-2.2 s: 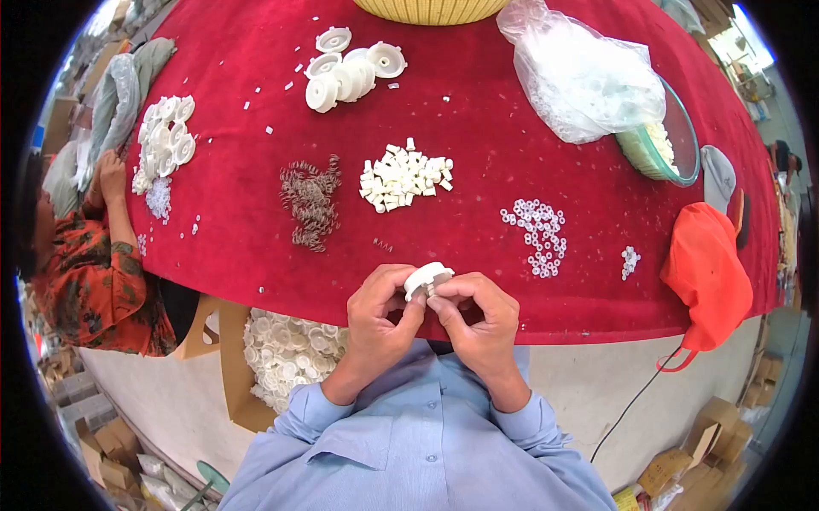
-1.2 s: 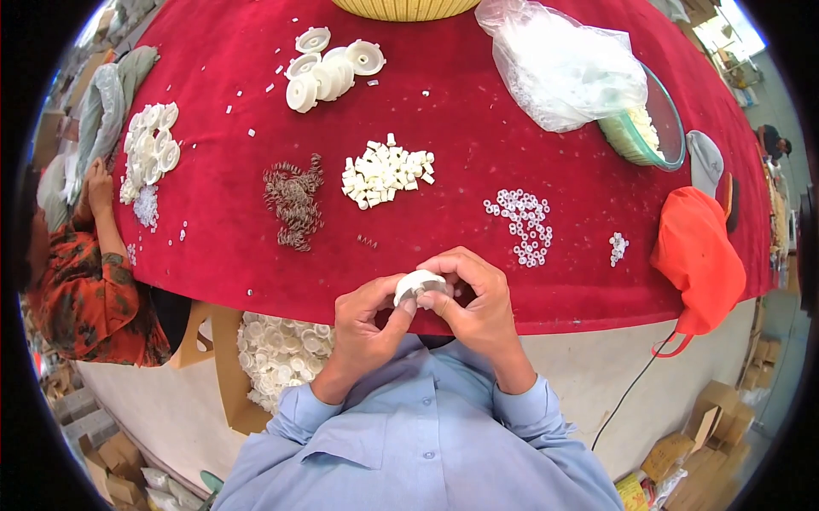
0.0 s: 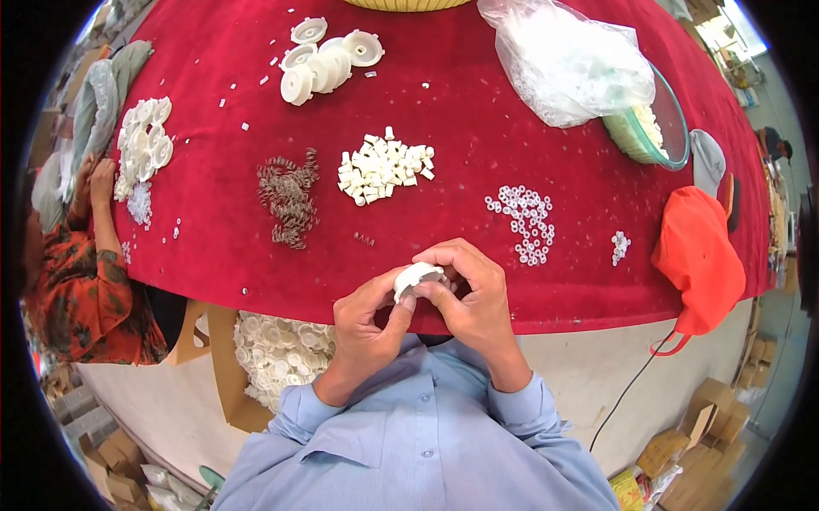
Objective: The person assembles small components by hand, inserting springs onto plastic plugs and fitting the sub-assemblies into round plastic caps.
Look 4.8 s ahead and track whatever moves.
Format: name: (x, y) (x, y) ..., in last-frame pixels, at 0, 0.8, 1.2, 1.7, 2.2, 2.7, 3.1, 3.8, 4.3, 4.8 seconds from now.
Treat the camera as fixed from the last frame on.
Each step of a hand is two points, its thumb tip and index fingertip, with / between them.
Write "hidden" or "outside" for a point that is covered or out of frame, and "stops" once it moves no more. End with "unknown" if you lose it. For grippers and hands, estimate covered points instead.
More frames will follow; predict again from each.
round white plastic cap: (420, 278) (397, 296) (394, 299) (411, 334) (413, 339) (412, 338) (410, 331) (405, 328) (405, 320) (342, 355)
left hand: (411, 298)/(411, 268) (399, 298)/(398, 280) (393, 298)/(383, 278) (393, 319)/(407, 316) (403, 324)/(411, 323) (414, 323)/(407, 317) (407, 312)/(406, 304) (402, 313)/(403, 306) (407, 310)/(399, 302) (338, 361)/(334, 339)
right hand: (421, 284)/(424, 262) (510, 208)/(508, 199) (494, 213)/(499, 209) (420, 305)/(419, 301) (418, 307)/(414, 309) (423, 317)/(413, 316) (426, 310)/(414, 308) (418, 324)/(421, 316) (417, 315)/(425, 308) (424, 252)/(422, 238)

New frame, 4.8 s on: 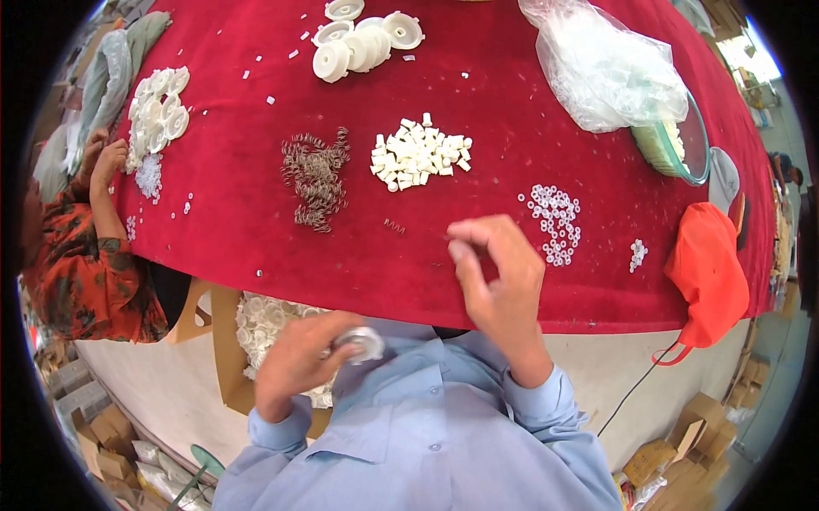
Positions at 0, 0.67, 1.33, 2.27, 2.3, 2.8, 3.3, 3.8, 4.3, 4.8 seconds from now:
round white plastic cap: (330, 60) (330, 60) (330, 60) (330, 60) (330, 60) (330, 60) (330, 60) (320, 67) (418, 242) (454, 254)
small cream plastic plug: hidden (445, 193) (429, 248) (431, 277) (432, 277) (426, 275) (437, 261) (440, 255) (462, 270) (458, 268)
small metal coil spring: (394, 226) (396, 226) (418, 247) hidden hidden hidden (430, 254) (435, 249) (457, 260) hidden
left hand: (355, 349)/(353, 327) (385, 234)/(388, 218) (408, 249)/(409, 239) (421, 278)/(424, 272) (422, 278)/(425, 270) (418, 270)/(416, 271) (417, 235)/(407, 206) (330, 87)/(321, 42) (405, 260)/(417, 196) (433, 271)/(448, 239)
right hand: (458, 245)/(459, 230) (450, 201)/(458, 194) (435, 253)/(441, 240) (439, 275)/(440, 267) (437, 276)/(439, 268) (432, 281)/(434, 272) (439, 269)/(443, 260) (441, 264)/(449, 257) (463, 279)/(472, 266) (456, 275)/(468, 267)

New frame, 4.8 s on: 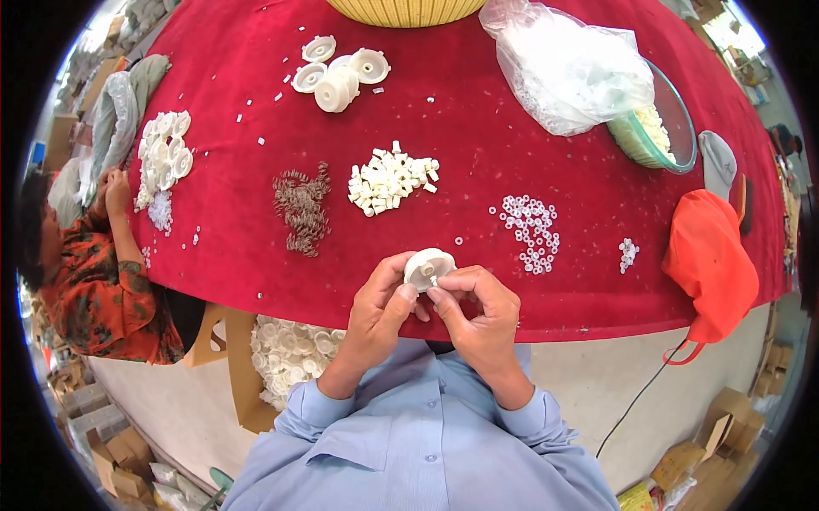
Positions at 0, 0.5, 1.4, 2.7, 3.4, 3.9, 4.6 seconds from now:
round white plastic cap: (429, 270) (431, 272) (432, 285) (434, 286) (425, 300) (412, 299) (413, 343)
small translucent ring washer: (458, 240) (458, 240) (458, 240) (458, 240) (458, 240) (458, 240) (410, 315)
left hand: (409, 286)/(424, 256) (414, 289)/(425, 265) (415, 298)/(423, 274) (418, 302)/(421, 276) (425, 304)/(422, 283) (409, 300)/(403, 277) (421, 340)/(400, 330)
right hand: (433, 289)/(443, 280) (438, 290)/(450, 279) (432, 291)/(440, 266) (431, 293)/(438, 269) (435, 302)/(437, 279) (471, 239)/(468, 232) (420, 315)/(420, 310)

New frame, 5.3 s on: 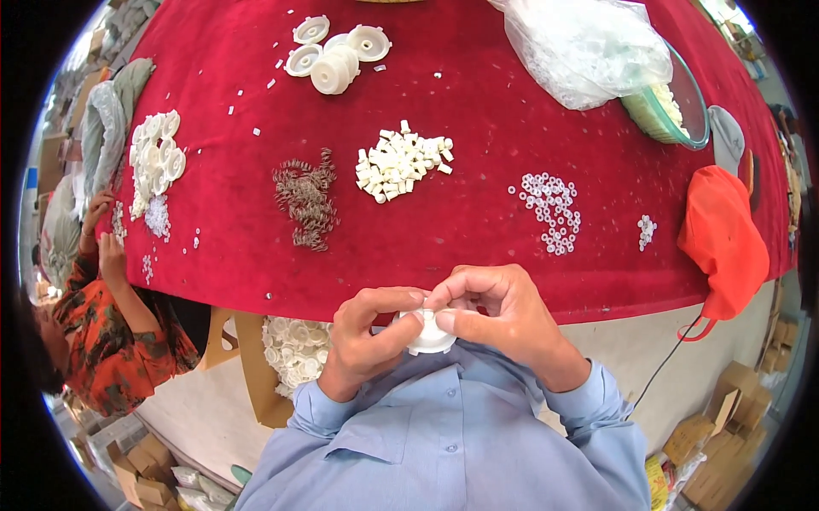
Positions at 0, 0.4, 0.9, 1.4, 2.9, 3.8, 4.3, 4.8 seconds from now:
round white plastic cap: (430, 332) (415, 330) (413, 323) (394, 329) hidden hidden hidden hidden
round white plastic cap: (330, 74) (330, 74) (330, 74) (330, 74) (321, 80) (400, 245) (429, 242) (416, 241)
small cream plastic plug: hidden hidden hidden hidden (465, 179) (475, 261) (472, 243) (477, 240)
left hand: (422, 321)/(421, 319) (419, 309)/(407, 296) (404, 315)/(399, 309) (393, 333)/(394, 317) (342, 97)/(321, 59) (404, 236)/(405, 226) (429, 243)/(426, 233) (421, 246)/(398, 220)
right hand: (437, 319)/(431, 310) (426, 346)/(416, 308) (424, 336)/(417, 311) (403, 333)/(410, 314) (465, 185)/(467, 167) (476, 266)/(481, 257) (475, 251)/(474, 243) (483, 247)/(483, 235)

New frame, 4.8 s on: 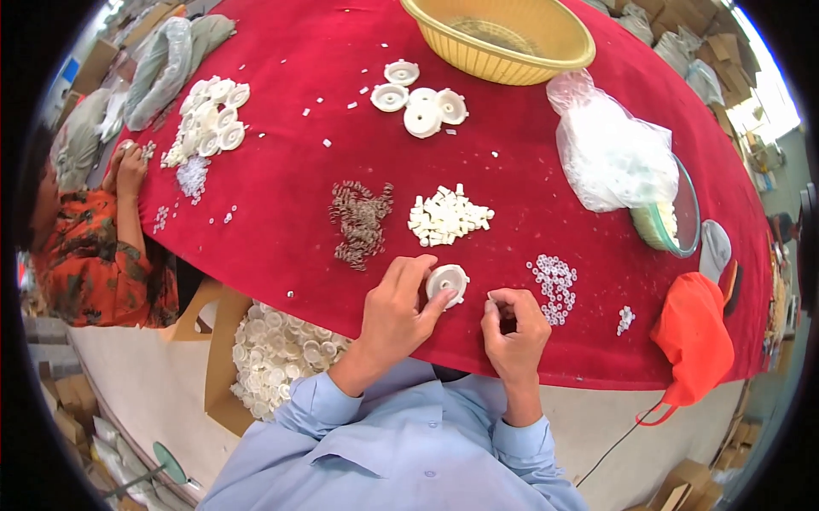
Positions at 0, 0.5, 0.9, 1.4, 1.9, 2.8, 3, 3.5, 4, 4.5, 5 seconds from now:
round white plastic cap: (447, 285) (440, 279) (440, 279) (440, 279) (440, 279) (440, 279) (440, 279) (440, 279) (440, 279) (446, 298) (473, 298)
small cream plastic plug: (490, 298) (492, 297) (493, 297) (476, 303) (453, 300) hidden hidden hidden (480, 316) stops
left hand: (443, 291)/(432, 264) (329, 223)/(323, 205) (324, 228)/(316, 211) (414, 288)/(411, 273) (429, 302)/(413, 291) (442, 316)/(449, 302) (451, 323)/(455, 314) (466, 300)/(462, 306) (424, 287)/(429, 269) (438, 303)/(435, 270) (464, 301)/(463, 285)
right hand: (492, 305)/(496, 295) (493, 305)/(498, 297) (495, 306)/(499, 298) (475, 312)/(483, 301) (458, 309)/(462, 296) (458, 329)/(457, 317) (467, 332)/(467, 322) (482, 321)/(484, 314) (481, 323)/(485, 316) (480, 325)/(486, 321) (478, 324)/(491, 313)

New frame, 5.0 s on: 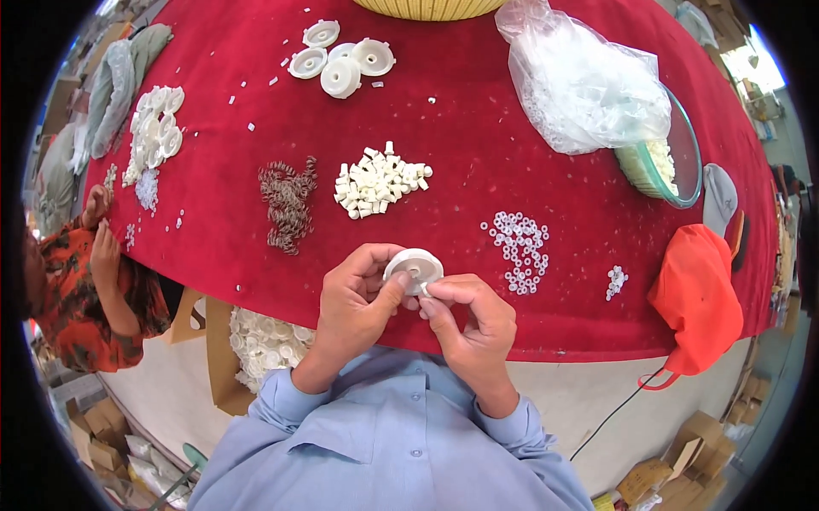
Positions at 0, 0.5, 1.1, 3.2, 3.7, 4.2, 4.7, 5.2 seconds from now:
round white plastic cap: (413, 271) (416, 270) (424, 296) (379, 350) (359, 337) (359, 332) (362, 339) hidden
left hand: (406, 274)/(406, 255) (408, 281)/(409, 265) (418, 315)/(417, 284) (375, 338)/(375, 336) (355, 318)/(355, 312) (354, 320)/(351, 310) (350, 327)/(358, 319) (253, 342)/(241, 324)
right hand: (422, 301)/(433, 288) (420, 294)/(425, 283) (429, 303)/(436, 272) (391, 326)/(381, 319) (378, 345)/(363, 314) (375, 351)/(370, 320) (369, 351)/(381, 323) (430, 195)/(442, 176)

